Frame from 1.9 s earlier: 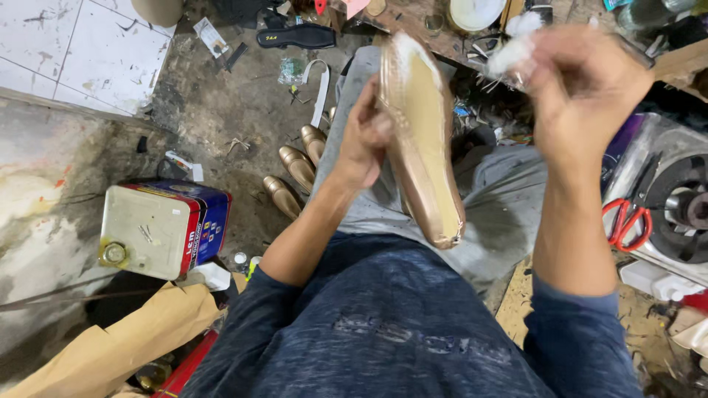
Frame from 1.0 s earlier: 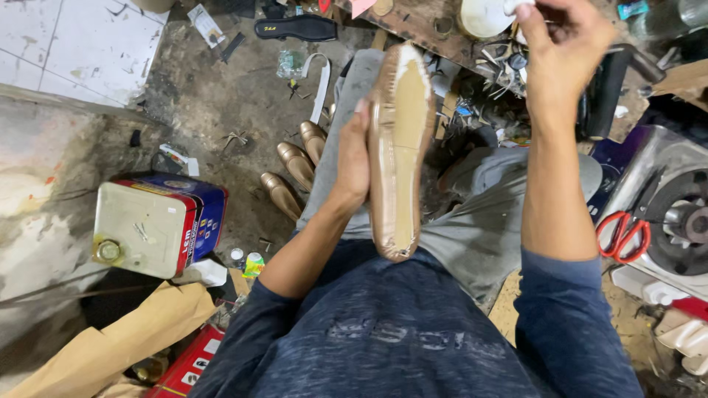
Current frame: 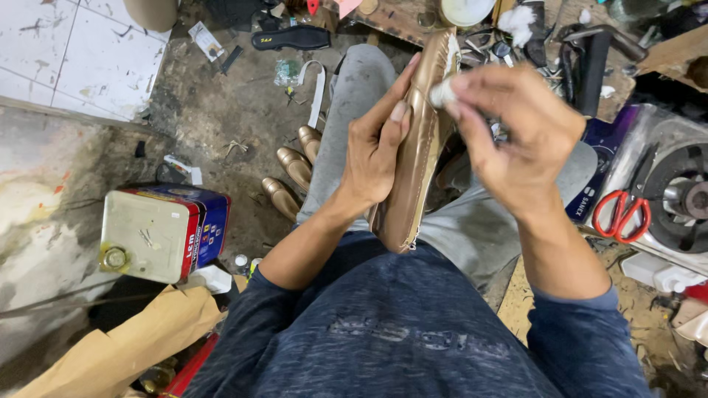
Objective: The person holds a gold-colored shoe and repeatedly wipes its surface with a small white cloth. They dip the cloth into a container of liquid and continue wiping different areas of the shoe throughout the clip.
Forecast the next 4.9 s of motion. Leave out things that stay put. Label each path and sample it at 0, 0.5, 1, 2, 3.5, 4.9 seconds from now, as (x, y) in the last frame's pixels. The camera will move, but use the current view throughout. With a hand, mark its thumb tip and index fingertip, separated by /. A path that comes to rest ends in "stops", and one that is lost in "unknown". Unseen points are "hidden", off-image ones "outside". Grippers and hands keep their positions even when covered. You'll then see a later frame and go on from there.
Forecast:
small white cloth wad: (444, 93) (447, 91) (429, 116) (398, 193) (545, 130) (419, 177)
gold shoe on a last: (418, 144) (419, 142) (414, 141) (411, 130) (396, 139) (399, 117)
left hand: (401, 109)/(411, 65) (410, 101)/(414, 62) (401, 92)/(412, 58) (383, 67)/(407, 80) (357, 101)/(418, 99) (390, 89)/(391, 58)
right hand: (458, 91)/(465, 79) (453, 98)/(463, 89) (444, 118)/(447, 106) (410, 194)/(415, 189) (542, 150)/(566, 127) (437, 179)/(434, 173)

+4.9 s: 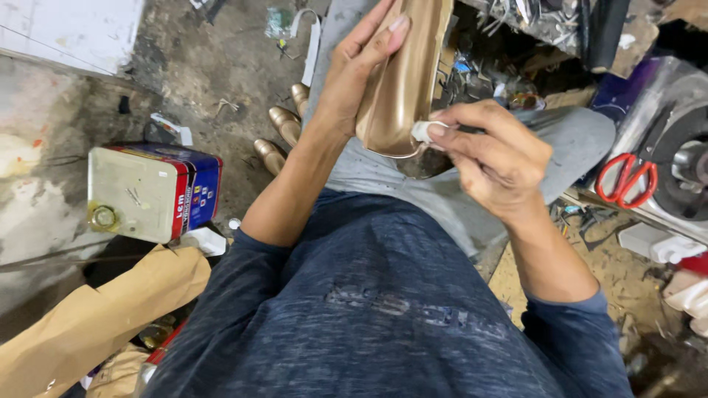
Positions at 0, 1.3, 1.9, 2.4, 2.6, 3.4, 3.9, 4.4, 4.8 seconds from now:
small white cloth wad: (425, 132) (474, 57) (467, 55) (483, 55) (484, 34) outside outside outside (415, 9)
gold shoe on a last: (405, 66) outside hidden hidden hidden hidden hidden hidden hidden
gold shoe on a last: hidden hidden hidden hidden outside (342, 43) (326, 47) (381, 18) (386, 22)
left hand: (397, 31)/outside outside outside outside outside (306, 65)/(333, 42) (292, 64)/(321, 43) (335, 47)/(356, 19) (347, 42)/(363, 11)
right hand: (445, 135)/(442, 127) (469, 56)/(478, 41) (465, 51)/(475, 39) (481, 50)/(491, 35) (491, 44)/(512, 25) outside outside outside (424, 15)/outside

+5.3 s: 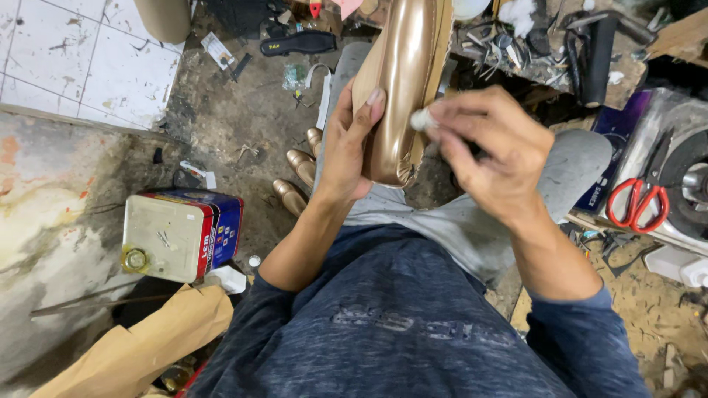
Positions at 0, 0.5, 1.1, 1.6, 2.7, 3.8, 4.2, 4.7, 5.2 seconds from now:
small white cloth wad: (421, 119) (410, 150) (412, 152) (454, 98) (428, 87) (441, 98) (434, 105) (437, 98) outside
gold shoe on a last: (408, 80) (401, 80) (393, 81) (382, 97) (388, 105) (414, 122) (415, 131) (415, 141) (397, 132)
left hand: (375, 97)/(381, 69) (373, 89)/(379, 67) (367, 81)/(376, 68) (344, 109)/(359, 80) (376, 129)/(365, 86) (393, 133)/(392, 99) (391, 126)/(393, 104) (388, 113)/(396, 96) (342, 88)/(383, 80)
right hand: (434, 123)/(438, 108) (426, 156)/(426, 139) (428, 161)/(417, 149) (464, 104)/(468, 89) (436, 96)/(442, 81) (457, 103)/(459, 88) (444, 109)/(454, 96) (447, 97)/(453, 86) outside

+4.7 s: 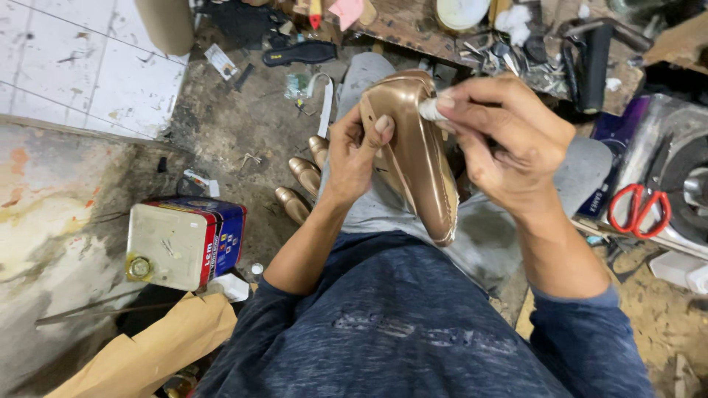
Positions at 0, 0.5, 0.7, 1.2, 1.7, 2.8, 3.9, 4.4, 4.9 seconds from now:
small white cloth wad: (433, 108) outside (483, 7) (479, 3) (443, 28) (401, 142) (392, 162) (504, 15) (490, 11)
gold shoe on a last: (414, 149) (396, 140) (386, 140) (369, 128) (392, 119) (393, 109) (389, 114) (358, 136) (334, 128)
left hand: (386, 122)/(394, 105) (341, 98)/(381, 90) (343, 123)/(371, 107) (333, 117)/(358, 94) (376, 134)/(358, 83) (373, 103)/(360, 73) (364, 92)/(352, 82) (324, 124)/(346, 101) (347, 168)/(325, 122)
right hand: (442, 107)/(447, 96) (495, 7)/outside (482, 13)/outside (481, 5)/outside (449, 37)/(453, 10) (413, 142)/(414, 129) (399, 174)/(398, 166) (503, 27)/(514, 16) (480, 23)/(492, 6)

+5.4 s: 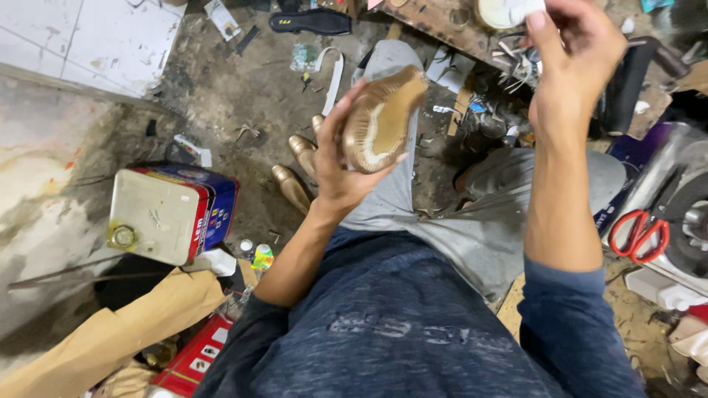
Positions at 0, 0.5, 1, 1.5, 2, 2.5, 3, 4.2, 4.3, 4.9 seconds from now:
small white cloth wad: (527, 10) (485, 100) (475, 152) (478, 153) (485, 146) (478, 155) (489, 144) (476, 140) (486, 127) (472, 129)
gold shoe on a last: (382, 119) (447, 120) (445, 129) (449, 135) (453, 142) (449, 149) (456, 157) (451, 165) (454, 162) (436, 168)
left hand: (408, 158)/(351, 101) (453, 166)/(444, 127) (450, 170)/(446, 126) (450, 173)/(451, 117) (451, 178)/(453, 118) (453, 190)/(449, 108) (454, 202)/(457, 106) (443, 193)/(441, 100) (446, 181)/(444, 91) (431, 144)/(439, 79)
right hand: (530, 25)/(538, 15) (493, 109)/(504, 91) (488, 146)/(496, 127) (491, 152)/(496, 139) (497, 151)/(504, 137) (498, 160)/(499, 147) (509, 145)/(513, 135) (494, 139)/(501, 131) (503, 125)/(509, 118) (490, 122)/(493, 115)

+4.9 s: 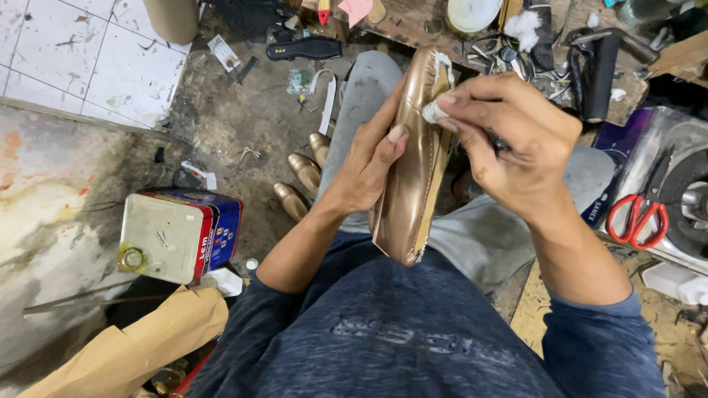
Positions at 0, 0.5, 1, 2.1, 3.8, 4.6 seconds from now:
small white cloth wad: (435, 112) (432, 110) (438, 122) (469, 87) (497, 104) (495, 95)
gold shoe on a last: (413, 157) (413, 161) (413, 162) (420, 175) hidden hidden
left hand: (403, 133)/(408, 76) (395, 126)/(408, 80) (396, 111)/(413, 79) (410, 141)/(426, 97) unknown
right hand: (451, 104)/(450, 96) (446, 113)/(449, 104) (449, 126)/(451, 120) (483, 102)/(484, 95) (492, 96)/(500, 85) (491, 95)/(498, 85)

